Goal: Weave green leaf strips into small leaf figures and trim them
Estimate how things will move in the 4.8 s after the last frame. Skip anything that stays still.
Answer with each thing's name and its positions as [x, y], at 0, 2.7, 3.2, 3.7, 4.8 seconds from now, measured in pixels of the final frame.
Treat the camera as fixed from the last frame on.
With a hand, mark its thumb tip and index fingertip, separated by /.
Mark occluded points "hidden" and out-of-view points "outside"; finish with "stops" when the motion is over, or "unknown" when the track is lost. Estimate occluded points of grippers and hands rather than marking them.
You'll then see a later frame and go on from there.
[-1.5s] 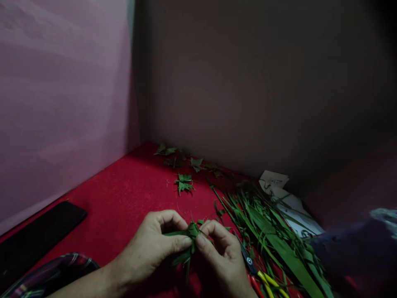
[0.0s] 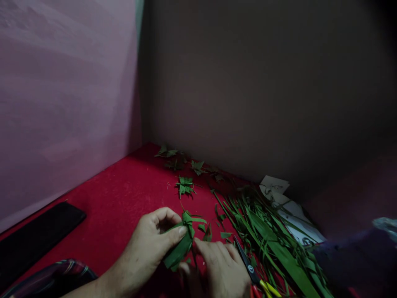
woven green leaf butterfly with broad wings: [184, 238] [206, 238] [205, 237] [206, 234] [205, 234]
left hand: [192, 227]/[182, 229] [187, 225]/[189, 228] [189, 225]/[191, 228] [190, 228]/[192, 221] [189, 224]/[190, 230]

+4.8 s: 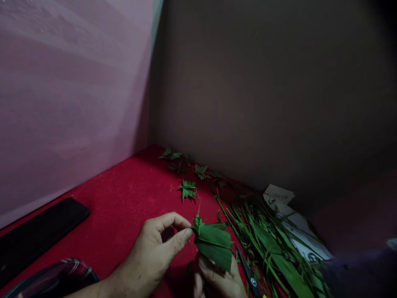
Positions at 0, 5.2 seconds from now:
woven green leaf butterfly with broad wings: [209, 240] [204, 252]
right hand: [200, 257]/[199, 279] [201, 263]/[192, 254]

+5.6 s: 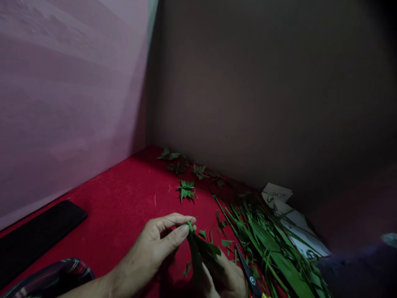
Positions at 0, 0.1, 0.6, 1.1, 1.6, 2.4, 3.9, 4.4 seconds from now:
woven green leaf butterfly with broad wings: [201, 250] [203, 248] [206, 241] [199, 236] [188, 236] [200, 240] [195, 247] [196, 251]
left hand: [193, 225]/[197, 221] [191, 225]/[194, 215] [192, 239]/[189, 240] [205, 253]/[194, 248] [192, 239]/[184, 254] [196, 234]/[192, 254] [200, 246]/[197, 253] [201, 247]/[198, 254]
right hand: [201, 259]/[194, 253] [201, 257]/[196, 247] [201, 255]/[195, 255] [203, 257]/[196, 258] [196, 258]/[198, 251] [208, 239]/[200, 243] [204, 238]/[201, 252] [200, 241]/[196, 254]

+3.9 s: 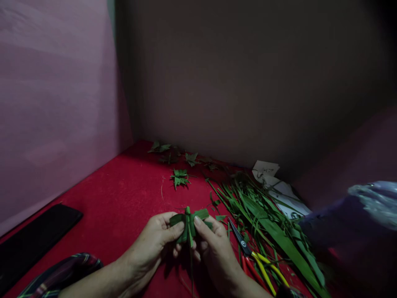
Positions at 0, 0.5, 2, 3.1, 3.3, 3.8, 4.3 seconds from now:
woven green leaf butterfly with broad wings: [188, 225] [188, 228] [189, 227] [185, 232] [185, 232] [184, 233] [183, 230]
left hand: [191, 223]/[190, 230] [192, 224]/[191, 231] [188, 220]/[184, 227] [188, 226]/[182, 227] [189, 225]/[182, 228] [189, 228]/[181, 226] [187, 225]/[189, 225]
right hand: [196, 217]/[194, 229] [191, 219]/[189, 231] [194, 222]/[193, 232] [189, 221]/[186, 232] [188, 222]/[185, 228] [185, 222]/[184, 233] [188, 221]/[181, 240]

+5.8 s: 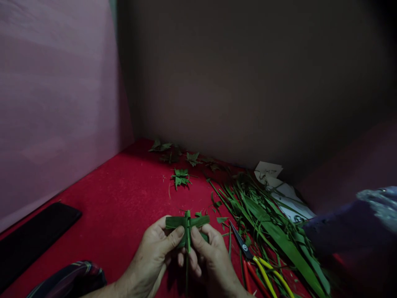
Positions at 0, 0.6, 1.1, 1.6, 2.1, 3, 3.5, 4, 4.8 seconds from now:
woven green leaf butterfly with broad wings: [187, 228] [187, 229] [187, 230] [187, 221] [188, 223] [180, 226] [182, 217] [197, 202] [205, 203]
left hand: [192, 227]/[188, 230] [191, 229]/[190, 237] [191, 226]/[190, 235] [181, 214]/[182, 221] [180, 213]/[183, 223] [174, 219]/[171, 205] [175, 206]/[168, 197] [185, 227]/[180, 212] [193, 243]/[189, 227]
right hand: [192, 224]/[186, 235] [188, 230]/[181, 236] [190, 229]/[183, 232] [199, 219]/[195, 226] [198, 216]/[198, 223] [191, 233]/[196, 255] [188, 235]/[188, 242] [202, 226]/[200, 232] [202, 225]/[208, 233]

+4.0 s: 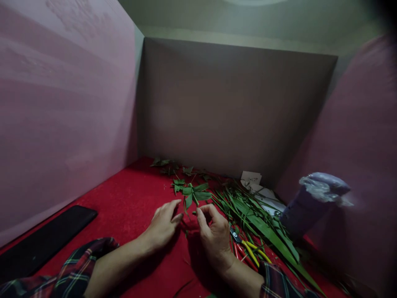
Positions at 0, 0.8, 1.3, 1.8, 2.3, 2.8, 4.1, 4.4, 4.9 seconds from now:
woven green leaf butterfly with broad wings: [194, 194] [200, 191] [196, 194] [185, 202] stops
left hand: [186, 213]/[182, 204] [192, 215]/[189, 209] [198, 228]/[198, 226] [201, 241]/[202, 250] [201, 248]/[208, 249] [205, 251]/[203, 270] [181, 201]/[177, 217] [177, 198]/[182, 211] [176, 200]/[177, 193]
right hand: [199, 210]/[197, 216] [199, 207]/[203, 216] [195, 210]/[200, 216] [188, 229]/[194, 227] [188, 229]/[196, 231] [191, 220]/[195, 229] [188, 214]/[191, 222] [187, 217]/[190, 223] [195, 222]/[194, 225]

